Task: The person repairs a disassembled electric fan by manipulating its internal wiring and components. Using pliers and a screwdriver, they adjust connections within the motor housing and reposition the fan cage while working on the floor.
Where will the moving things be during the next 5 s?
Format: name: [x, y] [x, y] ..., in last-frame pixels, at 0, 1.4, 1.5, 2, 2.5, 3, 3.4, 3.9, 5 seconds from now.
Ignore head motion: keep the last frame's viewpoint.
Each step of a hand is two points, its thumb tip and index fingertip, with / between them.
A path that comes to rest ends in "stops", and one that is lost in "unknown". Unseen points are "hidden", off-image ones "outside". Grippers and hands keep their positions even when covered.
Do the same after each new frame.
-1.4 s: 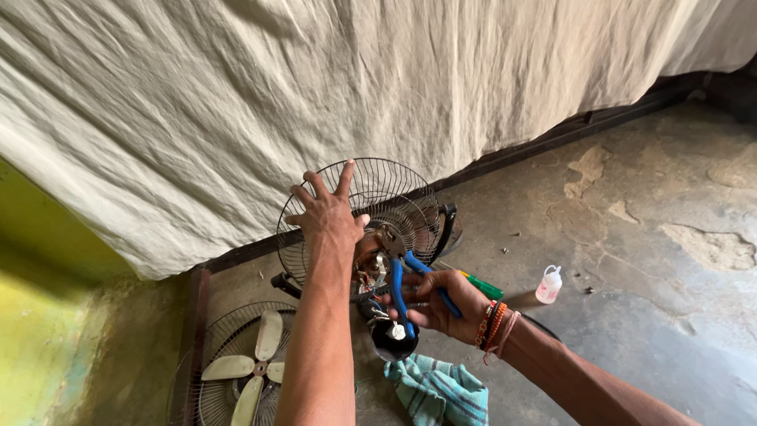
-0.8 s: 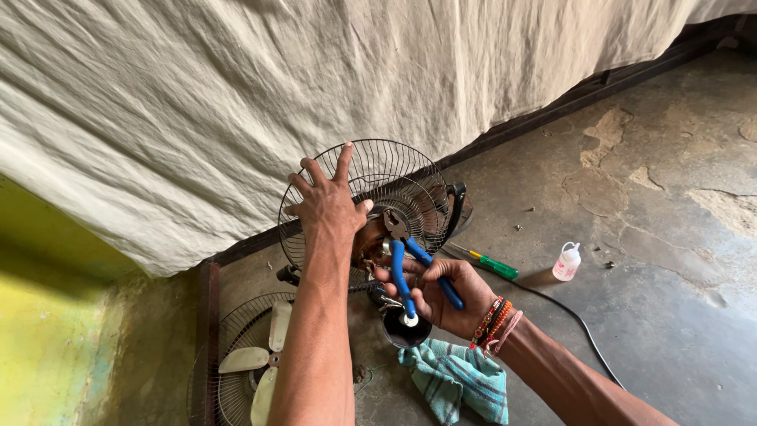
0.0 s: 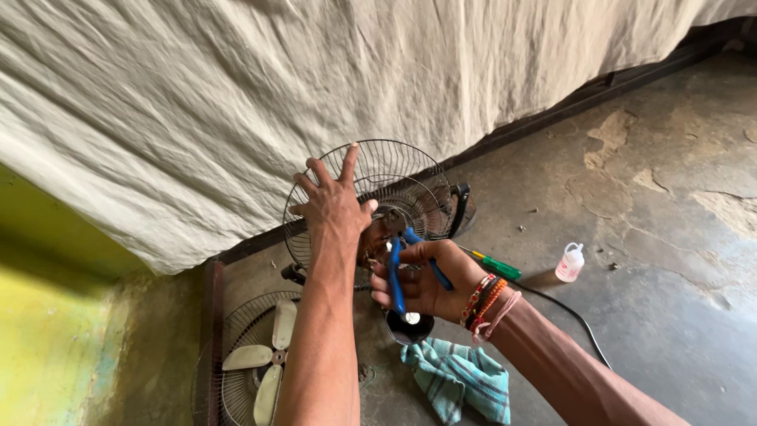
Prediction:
blue-handled pliers: [407, 254] [420, 252] [419, 253] [421, 251] [420, 249] [418, 247] [418, 254] [421, 253] [524, 306]
right hand: [408, 255]/[389, 263] [432, 254]/[399, 248] [417, 260]/[391, 257] [434, 258]/[398, 249] [432, 250]/[393, 244] [426, 251]/[390, 249] [427, 265]/[409, 267] [429, 269]/[421, 268] [392, 212]/[400, 213]

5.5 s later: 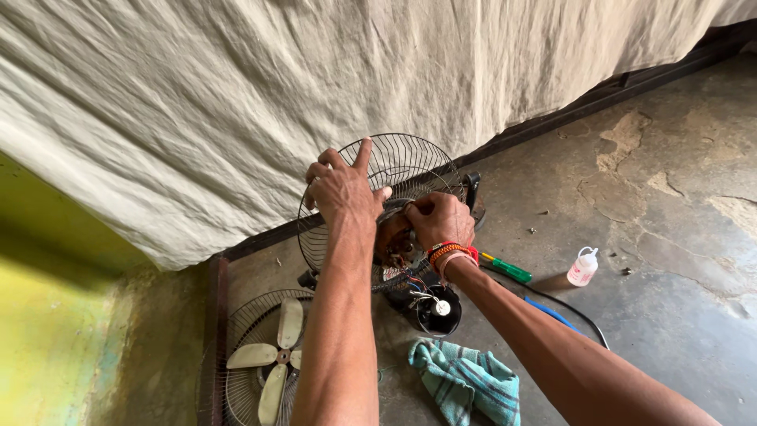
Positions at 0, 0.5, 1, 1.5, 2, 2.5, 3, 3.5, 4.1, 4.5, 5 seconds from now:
electric fan with wire cage and rusty motor: [383, 214] [385, 213] [385, 211] [389, 215] [399, 233] [402, 237] stops
left hand: [388, 189]/[361, 135] [388, 190]/[362, 134] [390, 191]/[365, 139] [391, 168]/[355, 193] [371, 171]/[398, 197] [412, 231]/[415, 214] [416, 224]/[421, 212] stops
right hand: [409, 208]/[417, 207] [409, 204]/[415, 207] [409, 204]/[416, 206] [419, 203]/[425, 205] [427, 210]/[432, 214] [434, 219]/[433, 222] [435, 221]/[432, 224] [436, 220]/[432, 224] [437, 221]/[436, 223] stops

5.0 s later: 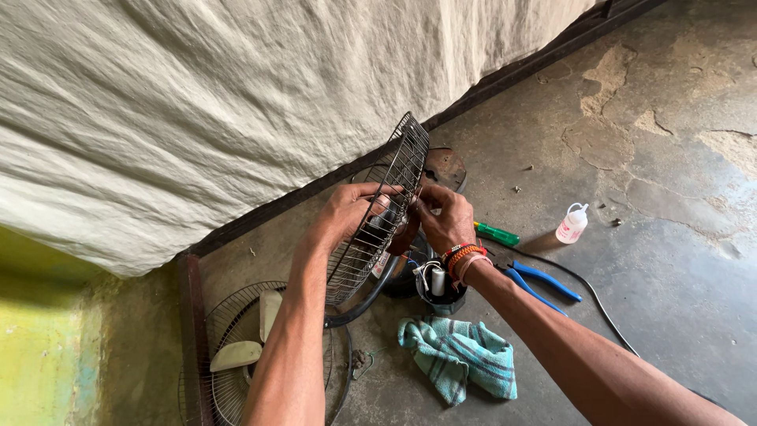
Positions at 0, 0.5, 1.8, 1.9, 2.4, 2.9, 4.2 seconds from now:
electric fan with wire cage and rusty motor: [383, 219] [381, 219] [384, 220] [380, 221] [365, 219] [355, 218] [357, 216]
left hand: [389, 206]/[400, 190] [389, 203]/[397, 190] [419, 139]/[413, 146] [423, 162]/[413, 166] [346, 124]/[383, 162] [321, 122]/[359, 157] [319, 122]/[354, 161]
right hand: [415, 200]/[418, 197] [413, 201]/[413, 202] [436, 166]/[422, 191] [428, 163]/[413, 198] [402, 189]/[403, 186] [383, 178]/[393, 181] [384, 183]/[393, 184]

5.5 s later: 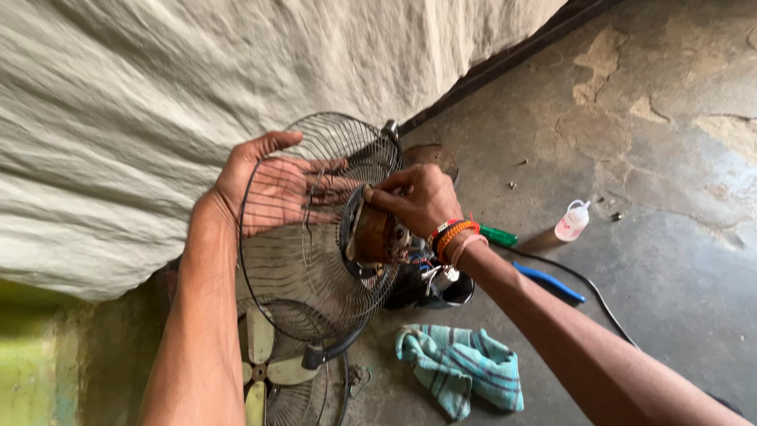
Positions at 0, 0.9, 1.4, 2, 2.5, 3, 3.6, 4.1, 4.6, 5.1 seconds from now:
electric fan with wire cage and rusty motor: [337, 231] [340, 230] [348, 234] [355, 236] [354, 239] [352, 235] [355, 237] stops
left hand: [283, 126]/[330, 159] [304, 135]/[342, 179] [307, 140]/[357, 176] [304, 143]/[360, 175] [305, 146]/[358, 177] [298, 145]/[355, 174] [305, 145]/[357, 176] stops
right hand: [370, 196]/[379, 189] [380, 200]/[385, 193] [388, 202]/[395, 196] [392, 204]/[402, 199] [393, 209]/[400, 204] [392, 206]/[402, 204] [407, 208]/[405, 204] [415, 210]/[406, 210] [417, 205]/[401, 211] [415, 207]/[398, 207]

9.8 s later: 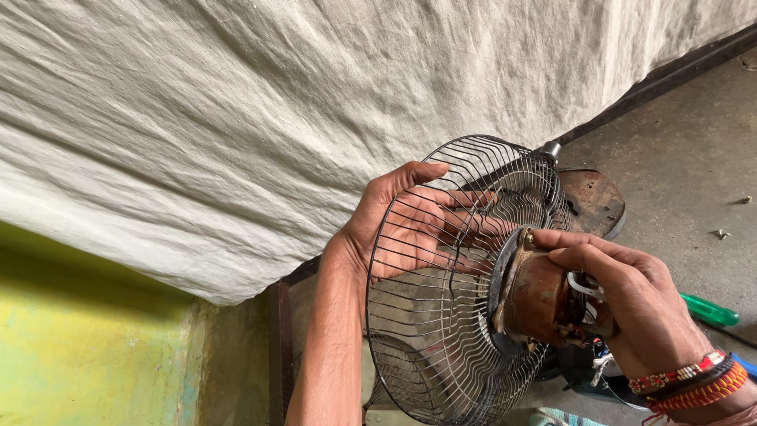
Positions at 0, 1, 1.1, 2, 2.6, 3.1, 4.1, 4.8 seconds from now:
left hand: [431, 166]/[492, 206] [429, 165]/[492, 204] [422, 164]/[465, 174] [431, 166]/[490, 206] stops
right hand: [569, 250]/[542, 247] [568, 251]/[540, 243] [568, 250]/[540, 244] [569, 249]/[544, 250] [549, 230]/[539, 247] [552, 233]/[541, 245] [575, 241]/[545, 247] [574, 238]/[545, 247]

